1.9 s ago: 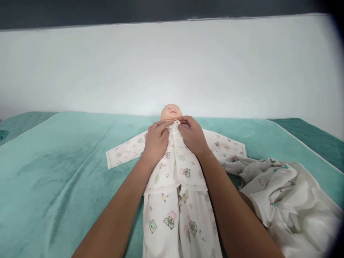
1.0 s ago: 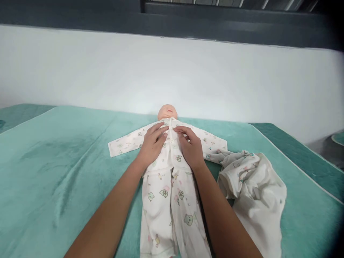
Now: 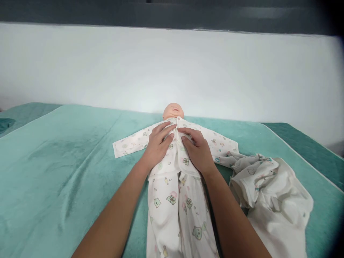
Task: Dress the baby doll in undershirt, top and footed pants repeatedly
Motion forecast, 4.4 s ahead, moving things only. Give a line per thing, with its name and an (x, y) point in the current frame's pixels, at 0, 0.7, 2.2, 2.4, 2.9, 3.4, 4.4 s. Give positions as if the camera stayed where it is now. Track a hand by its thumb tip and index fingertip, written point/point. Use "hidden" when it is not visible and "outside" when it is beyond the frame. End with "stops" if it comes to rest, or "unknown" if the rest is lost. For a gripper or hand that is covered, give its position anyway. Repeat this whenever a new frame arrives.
left hand: (172, 134)/(178, 126) (172, 135)/(176, 130) (177, 140)/(178, 144) (176, 140)/(177, 144) (176, 140)/(177, 144) (177, 140)/(179, 142) (146, 124)/(148, 132)
right hand: (185, 137)/(179, 130) (189, 137)/(183, 132) (182, 142)/(179, 139) (182, 142)/(180, 139) (181, 142)/(180, 139) (181, 142)/(181, 138) (195, 133)/(199, 140)

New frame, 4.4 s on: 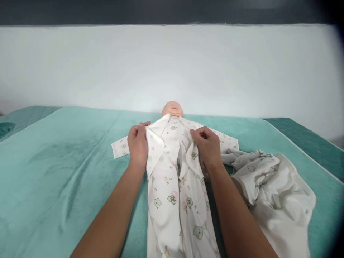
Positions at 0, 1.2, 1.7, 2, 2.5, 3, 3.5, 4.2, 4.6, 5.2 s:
white baby top with green and pink animal print: (173, 147) (195, 148) (205, 147) (204, 150) (206, 148) (207, 151) stops
white baby top with teal print: (285, 208) (285, 208) (285, 208) (285, 208) (285, 208) (285, 208) (285, 208) (309, 251) outside (335, 252)
white baby pants with teal print: (255, 163) (255, 163) (255, 163) (255, 163) (255, 163) (255, 163) (255, 163) (275, 183) (283, 191) (285, 196)
left hand: (144, 124)/(146, 132) (144, 134)/(151, 127) (140, 131)/(145, 129) (151, 132)/(152, 126) (139, 131)/(142, 127) (145, 146)/(149, 137) (139, 165)/(138, 157) (135, 169)/(141, 159) (134, 167)/(138, 158) (134, 166)/(138, 158)
right hand: (193, 132)/(197, 139) (196, 130)/(187, 122) (207, 131)/(206, 125) (204, 131)/(204, 128) (211, 130)/(211, 125) (206, 152)/(205, 136) (228, 170)/(230, 158) unknown

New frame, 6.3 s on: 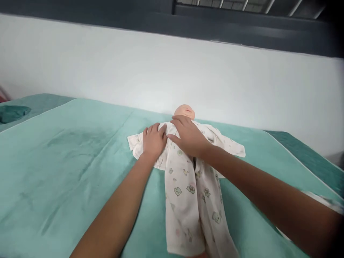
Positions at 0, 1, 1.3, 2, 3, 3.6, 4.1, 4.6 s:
baby doll: (185, 150) (186, 140) (195, 141) (200, 140) (191, 139) (191, 139) (182, 136) (178, 135)
white baby top with green and pink animal print: (157, 154) (158, 151) (163, 151) (164, 154) (161, 149) (221, 154) (217, 151) (218, 148)
left hand: (165, 133)/(166, 126) (154, 131)/(158, 127) (152, 130)/(156, 126) (149, 134)/(151, 129) (154, 134)/(153, 126) (214, 137)/(213, 139) (209, 131)/(210, 130) (210, 126)/(211, 125)
right hand: (172, 133)/(171, 123) (159, 132)/(162, 130) (170, 123)/(172, 124) (176, 124)/(176, 125) (222, 141)/(215, 130) (225, 136)/(221, 137) (225, 134)/(222, 136) (229, 136)/(232, 131)

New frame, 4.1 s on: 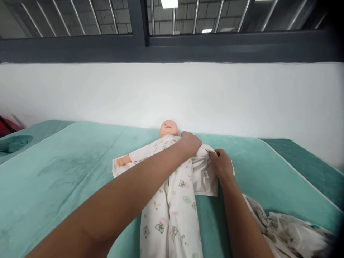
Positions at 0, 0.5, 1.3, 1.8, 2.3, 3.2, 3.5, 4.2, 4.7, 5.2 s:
white baby pants with green and pink animal print: (170, 206) (170, 206) (170, 206) (166, 198) (166, 207) (168, 216) (167, 231) (167, 247) (166, 256) outside
left hand: (194, 151)/(196, 148) (193, 146)/(195, 144) (166, 138)/(168, 137) (155, 156)/(155, 148) (158, 161)/(154, 160) (152, 183)/(153, 170) (154, 175)/(148, 177) (148, 200)/(145, 201) (148, 235)/(145, 236) outside/(161, 256)
right hand: (212, 153)/(211, 153) (214, 155)/(219, 149) (218, 150)/(220, 145) (180, 153)/(179, 145) (179, 157)/(182, 153) (185, 185)/(181, 168) (183, 180)/(189, 182) (185, 209)/(192, 218) (183, 237)/(187, 244) outside

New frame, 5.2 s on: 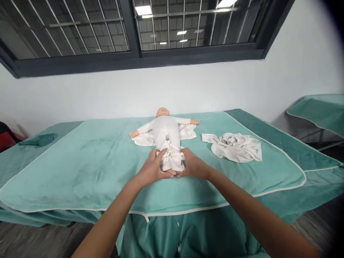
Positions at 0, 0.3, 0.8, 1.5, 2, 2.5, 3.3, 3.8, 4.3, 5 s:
baby doll: (166, 130) (166, 130) (166, 130) (166, 130) (166, 130) (166, 130) (169, 132) (132, 128) (114, 132) (114, 127)
white baby top with green and pink animal print: (184, 132) (184, 132) (184, 132) (184, 132) (184, 132) (184, 132) (184, 132) (184, 132) (184, 132) (165, 139)
white baby pants with green and pink animal print: (172, 158) (175, 160) (176, 180) (171, 163) (173, 146) (155, 139) (148, 161) (148, 161) (148, 161) (145, 150)
left hand: (173, 176)/(167, 149) (173, 178)/(171, 159) (170, 173)/(170, 166) (153, 135)/(151, 126) (154, 94)/(146, 98) (147, 130)/(147, 128) (159, 136)/(162, 139) (124, 125)/(132, 131) (104, 134)/(103, 136) (149, 141)/(152, 138)
right hand: (178, 178)/(178, 154) (176, 171)/(181, 160) (189, 186)/(188, 181) (188, 68)/(191, 87) (186, 62)/(192, 78) (159, 103)/(156, 108) (166, 118)/(169, 119) unknown

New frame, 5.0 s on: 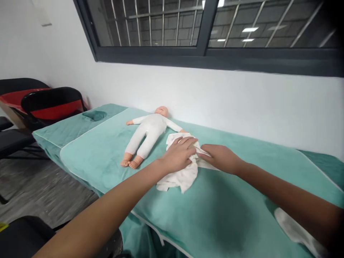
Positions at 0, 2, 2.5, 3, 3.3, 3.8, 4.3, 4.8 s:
white baby top with teal print: (296, 229) (306, 230) (297, 214) (218, 169) (207, 169) (209, 196) (205, 198) (203, 211)
white baby pants with teal print: hidden (337, 214) outside outside outside stops
left hand: (190, 159)/(194, 157) (216, 232)/(222, 223) (282, 189)/(274, 186) (198, 140)/(195, 132) (228, 191)/(232, 192) (230, 157)/(226, 153) (233, 181)/(233, 186) (252, 165)/(245, 170)
right hand: (200, 154)/(205, 158) (342, 230)/(342, 213) outside outside (278, 231)/(266, 210) (239, 180)/(230, 184) (252, 185)/(242, 168) (247, 177)/(248, 186)

